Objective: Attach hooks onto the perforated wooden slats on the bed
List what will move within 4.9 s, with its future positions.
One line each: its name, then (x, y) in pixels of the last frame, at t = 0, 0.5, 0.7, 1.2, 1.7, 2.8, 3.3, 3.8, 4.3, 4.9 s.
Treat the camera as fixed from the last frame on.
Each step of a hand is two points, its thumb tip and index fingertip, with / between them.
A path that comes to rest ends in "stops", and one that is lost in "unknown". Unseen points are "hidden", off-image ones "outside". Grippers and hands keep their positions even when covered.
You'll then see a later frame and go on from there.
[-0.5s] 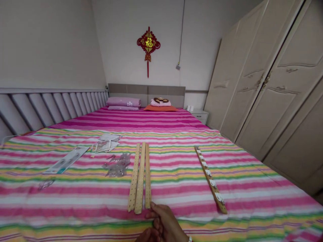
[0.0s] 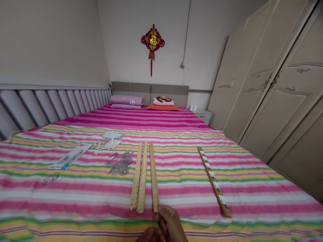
perforated wooden slat: (154, 175) (166, 181) (166, 181) (166, 180) stops
clear adhesive hook: hidden hidden hidden (118, 168) (121, 183) (166, 215) (167, 208) (168, 201) (167, 208) (166, 209)
right hand: (160, 204)/(157, 215) (173, 211)/(169, 223) (176, 212)/(169, 214) (177, 214)/(170, 214) (177, 217)/(171, 217) (169, 212)/(168, 209) (177, 203)/(175, 211) (173, 200)/(174, 202) (171, 204)/(171, 204) (169, 204)/(171, 204)

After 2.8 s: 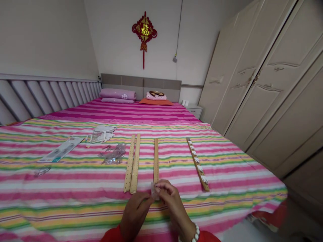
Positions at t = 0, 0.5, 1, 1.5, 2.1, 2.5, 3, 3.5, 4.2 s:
clear adhesive hook: (154, 192) (156, 186) (158, 182) (156, 188) stops
left hand: (150, 201)/(154, 200) (150, 195)/(155, 195) (153, 190)/(156, 186) (153, 185)/(152, 191) (157, 186)/(155, 194) (158, 186)/(155, 193) (159, 187)/(153, 193) (161, 190)/(152, 193) (159, 190)/(153, 193)
right hand: (157, 188)/(157, 188) (164, 181)/(162, 189) (161, 180)/(162, 182) (160, 185)/(160, 185) (159, 184)/(160, 185) (159, 184)/(160, 186) (157, 180)/(163, 189) (154, 180)/(160, 186) (157, 178)/(163, 186)

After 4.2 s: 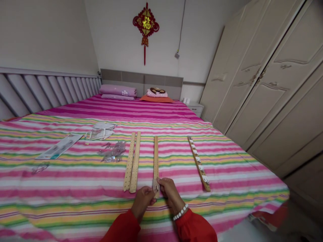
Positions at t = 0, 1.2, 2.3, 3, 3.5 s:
clear adhesive hook: hidden (115, 158) (142, 172) (153, 171) (153, 169)
left hand: (159, 189)/(153, 193) (122, 159)/(118, 163) (146, 178)/(144, 181) (152, 174)/(153, 173) (148, 173)/(152, 173)
right hand: (158, 177)/(164, 185) (159, 175)/(159, 187) (161, 176)/(162, 183) (157, 166)/(158, 169) (156, 165)/(157, 168)

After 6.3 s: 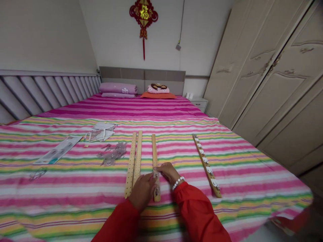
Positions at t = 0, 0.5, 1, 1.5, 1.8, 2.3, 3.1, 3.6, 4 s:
clear adhesive hook: hidden hidden hidden (104, 162) (107, 166) (141, 166) (153, 175) (159, 178) (157, 162)
left hand: (154, 184)/(159, 180) (157, 185)/(160, 180) (117, 164)/(119, 161) (106, 165)/(108, 162) (104, 170)/(107, 170) (134, 172)/(138, 169) (153, 173)/(153, 173) (157, 173)/(159, 172) (152, 158)/(153, 158)

